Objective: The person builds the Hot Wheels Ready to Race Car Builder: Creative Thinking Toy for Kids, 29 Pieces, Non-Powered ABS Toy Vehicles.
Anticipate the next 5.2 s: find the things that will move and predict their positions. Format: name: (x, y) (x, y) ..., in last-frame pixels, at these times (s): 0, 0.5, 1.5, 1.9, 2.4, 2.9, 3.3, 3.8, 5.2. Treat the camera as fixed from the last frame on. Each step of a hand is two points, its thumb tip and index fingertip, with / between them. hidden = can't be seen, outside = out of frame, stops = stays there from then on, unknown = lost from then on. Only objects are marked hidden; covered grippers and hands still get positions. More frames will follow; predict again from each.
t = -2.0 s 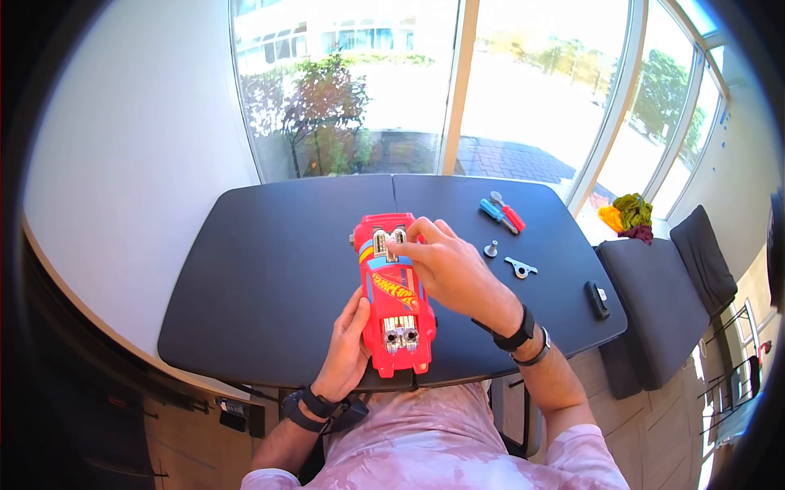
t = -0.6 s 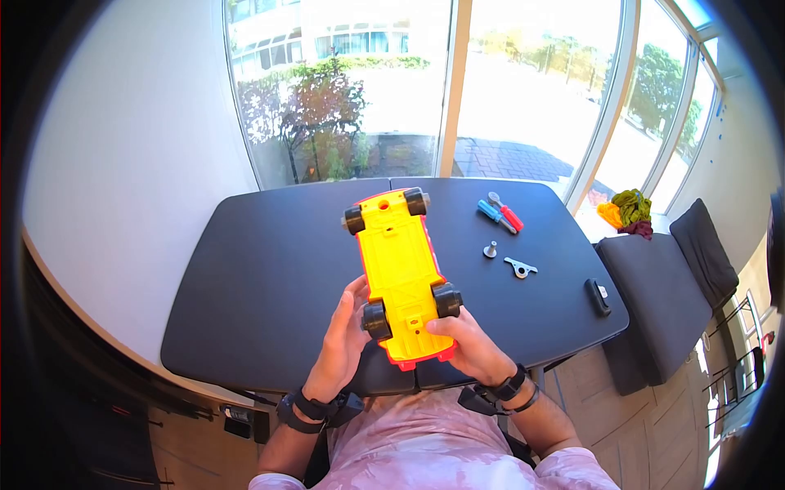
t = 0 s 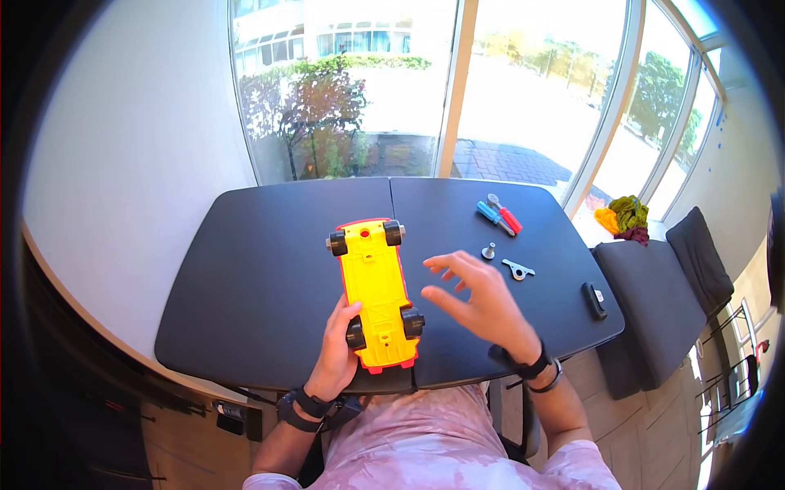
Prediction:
gray plastic bumper piece with ring: (519, 269) (515, 269) (510, 269) (513, 272) (517, 272) (520, 273) (470, 217) (376, 226) (376, 227)
gray plastic screw: (488, 251) (488, 251) (488, 251) (488, 251) (488, 251) (488, 251) (488, 251) (488, 251) (462, 219)
right hand: (427, 294)/(430, 263) (484, 258)/(467, 238) (514, 278)/(516, 272) (518, 281)/(519, 275) (519, 281)/(521, 272) (522, 276)/(527, 266) (476, 230)/(479, 223) (385, 230)/(381, 229) (456, 228)/(458, 215)

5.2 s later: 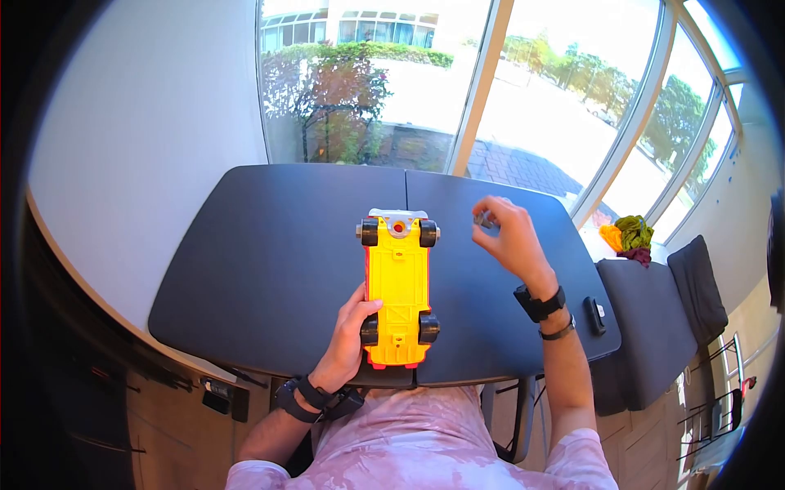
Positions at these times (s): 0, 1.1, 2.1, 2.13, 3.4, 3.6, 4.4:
red and yellow toy car: (399, 290) (398, 290) (398, 290) (398, 290) (421, 315) (418, 298) (430, 263)
gray plastic screw: (483, 220) (401, 226) (401, 227) (401, 227) hidden hidden hidden
left hand: (377, 301)/(392, 281) (376, 300)/(390, 279) (377, 301)/(391, 279) (377, 301)/(391, 279) (409, 337)/(396, 274) (389, 313)/(407, 269) (396, 301)/(391, 265)
right hand: (475, 228)/(478, 216) (410, 244)/(412, 216) (409, 238)/(403, 217) (409, 238)/(403, 217) (501, 281)/(459, 308) (448, 325)/(428, 306) (465, 288)/(441, 277)

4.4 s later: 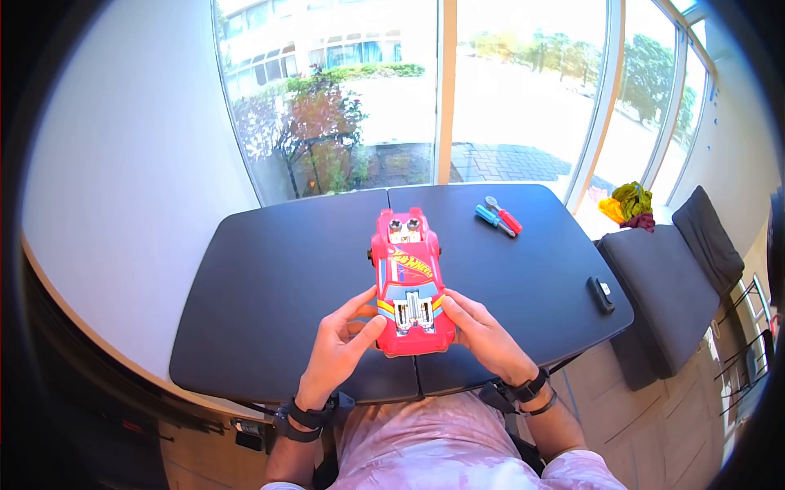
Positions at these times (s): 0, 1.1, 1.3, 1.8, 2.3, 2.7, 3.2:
left hand: (383, 319)/(376, 287) (387, 304)/(381, 279) (388, 308)/(379, 283) (387, 307)/(380, 283) (386, 308)/(366, 279) (360, 316)/(335, 279) (327, 313)/(302, 278)
right hand: (446, 297)/(426, 290) (423, 288)/(421, 285) (423, 289)/(421, 287) (421, 289)/(421, 287) (426, 287)/(430, 277) (455, 291)/(456, 280) (560, 269)/(576, 241)

